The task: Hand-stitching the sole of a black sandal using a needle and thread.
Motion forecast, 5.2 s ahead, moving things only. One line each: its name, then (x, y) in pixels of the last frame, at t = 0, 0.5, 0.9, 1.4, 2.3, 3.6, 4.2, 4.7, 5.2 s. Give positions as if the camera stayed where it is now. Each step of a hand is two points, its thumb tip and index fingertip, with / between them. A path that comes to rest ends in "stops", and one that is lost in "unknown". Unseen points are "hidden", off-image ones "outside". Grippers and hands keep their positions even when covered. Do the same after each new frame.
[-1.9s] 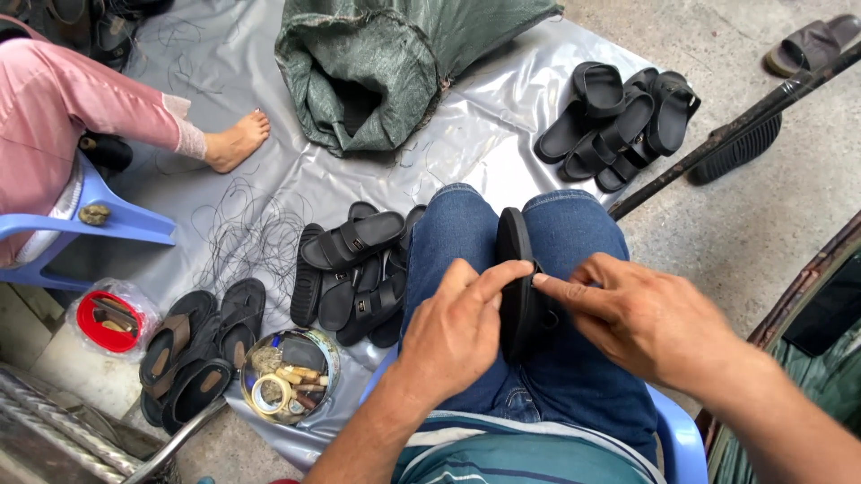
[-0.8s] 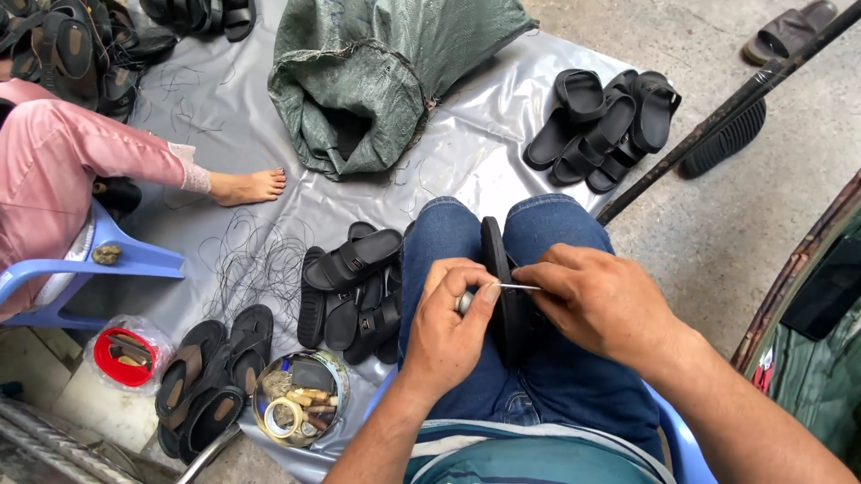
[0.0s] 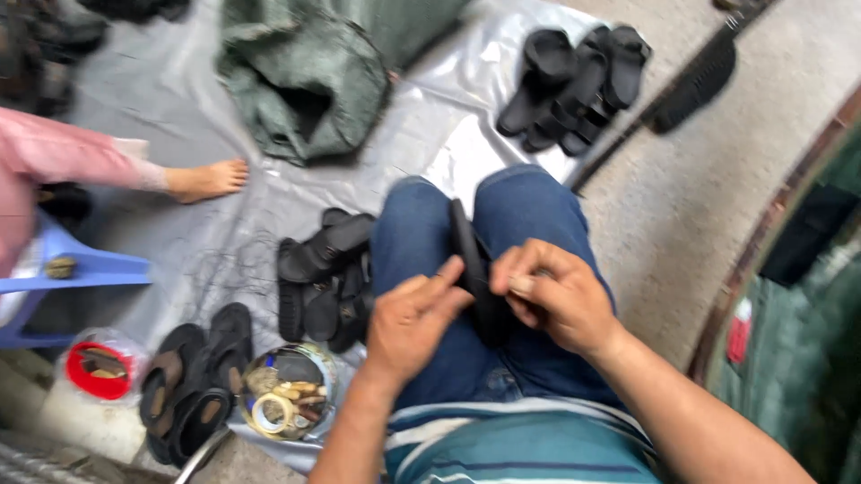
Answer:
black slide sandal: (476, 269) (476, 269) (476, 269) (476, 269) (464, 260) (536, 222) (516, 227) (541, 173) (659, 6)
red thread snips: (739, 332) hidden hidden hidden (497, 266) (606, 251) (579, 190) (624, 56) outside
left hand: (464, 305)/(460, 265) (313, 289)/(324, 294) (485, 301)/(471, 253) (447, 286)/(451, 283) (453, 279)/(458, 286) (551, 252)/(551, 242) (523, 257)/(520, 247) (444, 253)/(450, 251) (399, 272)/(405, 265)
right hand: (507, 282)/(507, 288) (702, 271)/(697, 253) (729, 330)/(736, 329) (760, 292)/(752, 286) (488, 283)/(484, 261) (597, 269)/(600, 239) (560, 211)/(577, 190) (612, 81)/(610, 34) outside

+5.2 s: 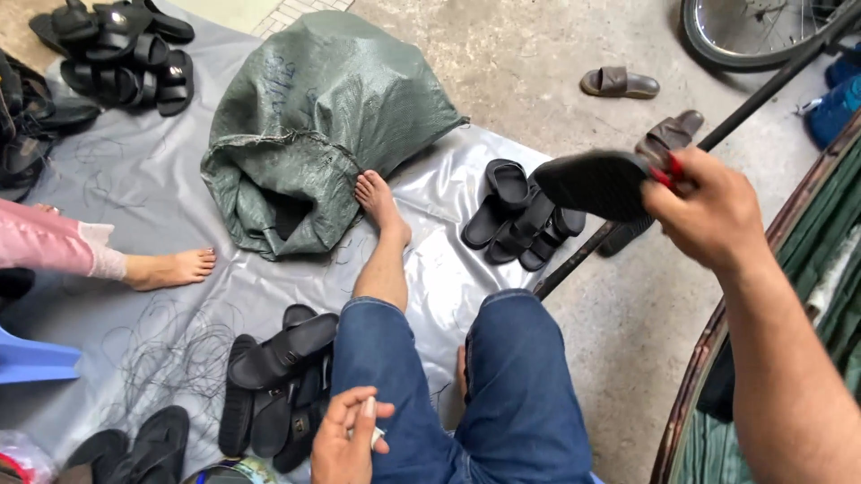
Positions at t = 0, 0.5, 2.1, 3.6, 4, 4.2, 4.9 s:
black slide sandal: (599, 186) (580, 272) hidden (572, 171) stops
black slide sandal with buckle: hidden hidden (336, 406) (402, 419) (441, 412) (450, 400) (460, 396)
red thread snips: (663, 171) (717, 246) hidden (692, 443) stops
left hand: (369, 403)/(374, 393) (393, 395)/(400, 391) (295, 448)/(324, 469) (389, 441)/(362, 420) (441, 463)/(417, 458) (451, 455)/(432, 422) outside/(449, 423)
right hand: (652, 191)/(652, 187) (691, 252)/(680, 248) (409, 138)/(427, 134) (403, 180)/(399, 153) (620, 386)/(625, 367) (483, 449)/(481, 405) (479, 441)/(469, 407)

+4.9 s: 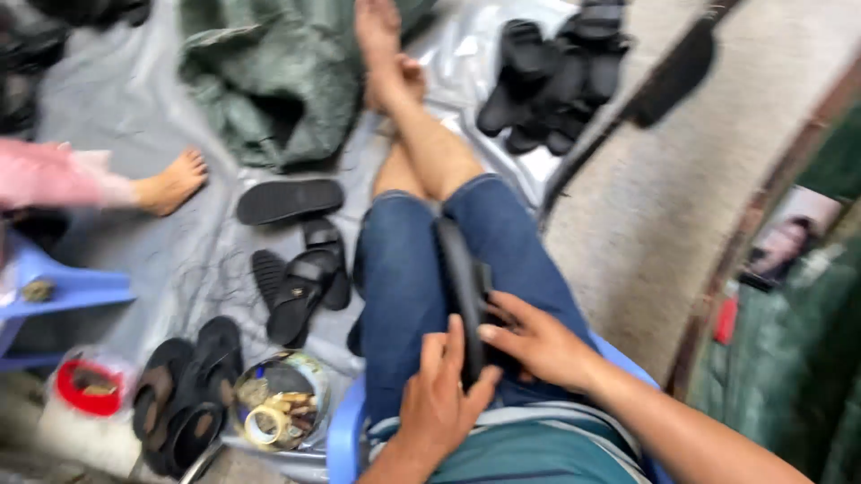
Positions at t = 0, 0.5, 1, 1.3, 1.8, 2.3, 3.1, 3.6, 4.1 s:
stitching awl needle: hidden (489, 358) (490, 357) (489, 358) (484, 357) (479, 357) (486, 378) (482, 370) hidden
left hand: (492, 378)/(456, 322) (493, 395)/(466, 368) (488, 387)/(465, 364) (487, 385)/(464, 363) (481, 378)/(468, 359) (379, 385)/(396, 342) (420, 391)/(427, 389) (434, 369)/(427, 340) (459, 382)/(482, 341)
right hand: (486, 336)/(477, 305) (517, 378)/(484, 353) (525, 372)/(486, 354) (526, 374)/(484, 353) (513, 364)/(482, 347) (486, 364)/(479, 341) (474, 340)/(479, 339) (490, 386)/(479, 359) (559, 391)/(519, 351)

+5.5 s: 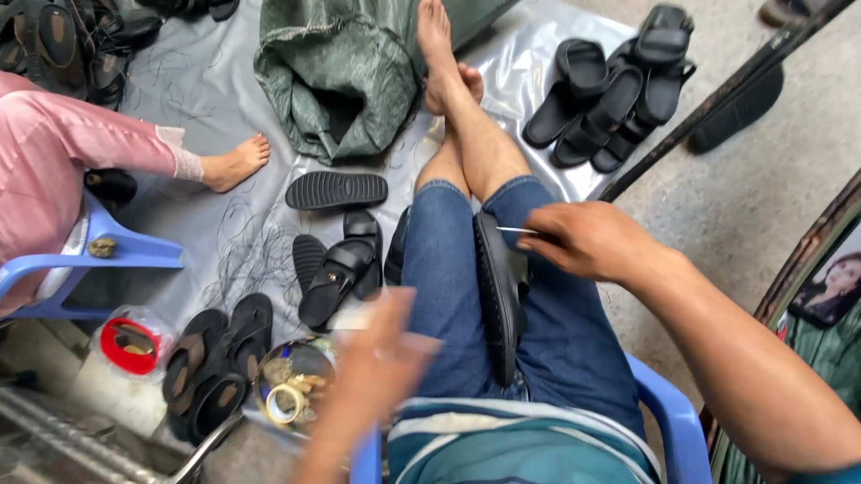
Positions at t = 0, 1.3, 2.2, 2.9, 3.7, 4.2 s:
stitching awl needle: (518, 231) (658, 284) (519, 353) hidden hidden hidden
left hand: (403, 356)/(399, 292) (517, 388)/(489, 308) (512, 379)/(495, 356) (511, 372)/(498, 353) (477, 369)/(483, 367) (483, 368)/(518, 330)
right hand: (525, 244)/(541, 240) (653, 308)/(662, 291) (556, 369)/(516, 348) (545, 378)/(518, 344) (544, 370)/(518, 344) (571, 390)/(532, 344)

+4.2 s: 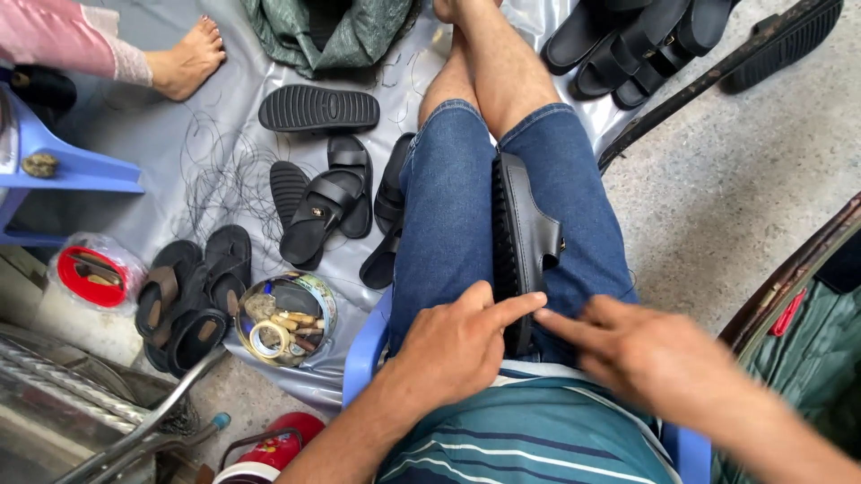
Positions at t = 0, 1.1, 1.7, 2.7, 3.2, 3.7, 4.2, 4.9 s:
left hand: (497, 333)/(539, 293) (526, 354)/(529, 347) (496, 340)/(508, 317) (526, 365)/(514, 301) (413, 306)/(430, 315) (532, 341)/(515, 318) (529, 339)/(514, 319) (524, 329)/(515, 315)
right hand: (589, 357)/(550, 306) (663, 297)/(655, 302) (583, 314)/(569, 279) (555, 322)/(547, 314) (579, 351)/(551, 303) (584, 326)/(536, 304) (583, 332)/(535, 303) (546, 314)/(536, 303)

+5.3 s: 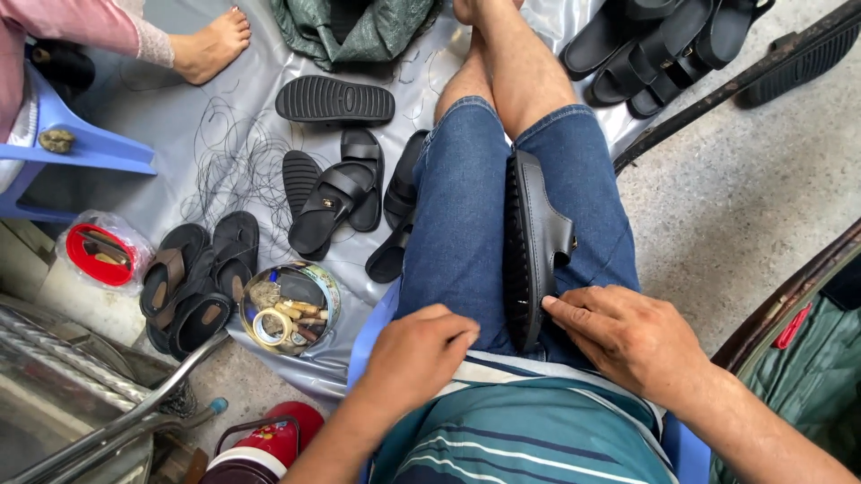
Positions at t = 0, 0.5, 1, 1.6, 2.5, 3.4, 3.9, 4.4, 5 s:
black slide sandal with buckle: (535, 249) (537, 240) (544, 231) (550, 232) (541, 248) (541, 248) (542, 241) (541, 235) (537, 241)
stitching awl needle: hidden hidden (583, 301) hidden hidden (558, 307) hidden hidden (549, 299)
left hand: (479, 337)/(487, 328) (516, 324)/(524, 289) (561, 329)/(563, 296) (543, 332)/(549, 323) (517, 369)/(528, 350) (412, 269)/(405, 273) (541, 334)/(525, 306) (539, 328)/(532, 306) (504, 322)/(511, 308)
right hand: (565, 327)/(545, 302) (559, 330)/(541, 303) (636, 336)/(587, 286) (563, 312)/(576, 323) (553, 312)/(547, 302) (601, 322)/(556, 300) (595, 316)/(544, 294) (578, 326)/(548, 293) (567, 310)/(552, 294)

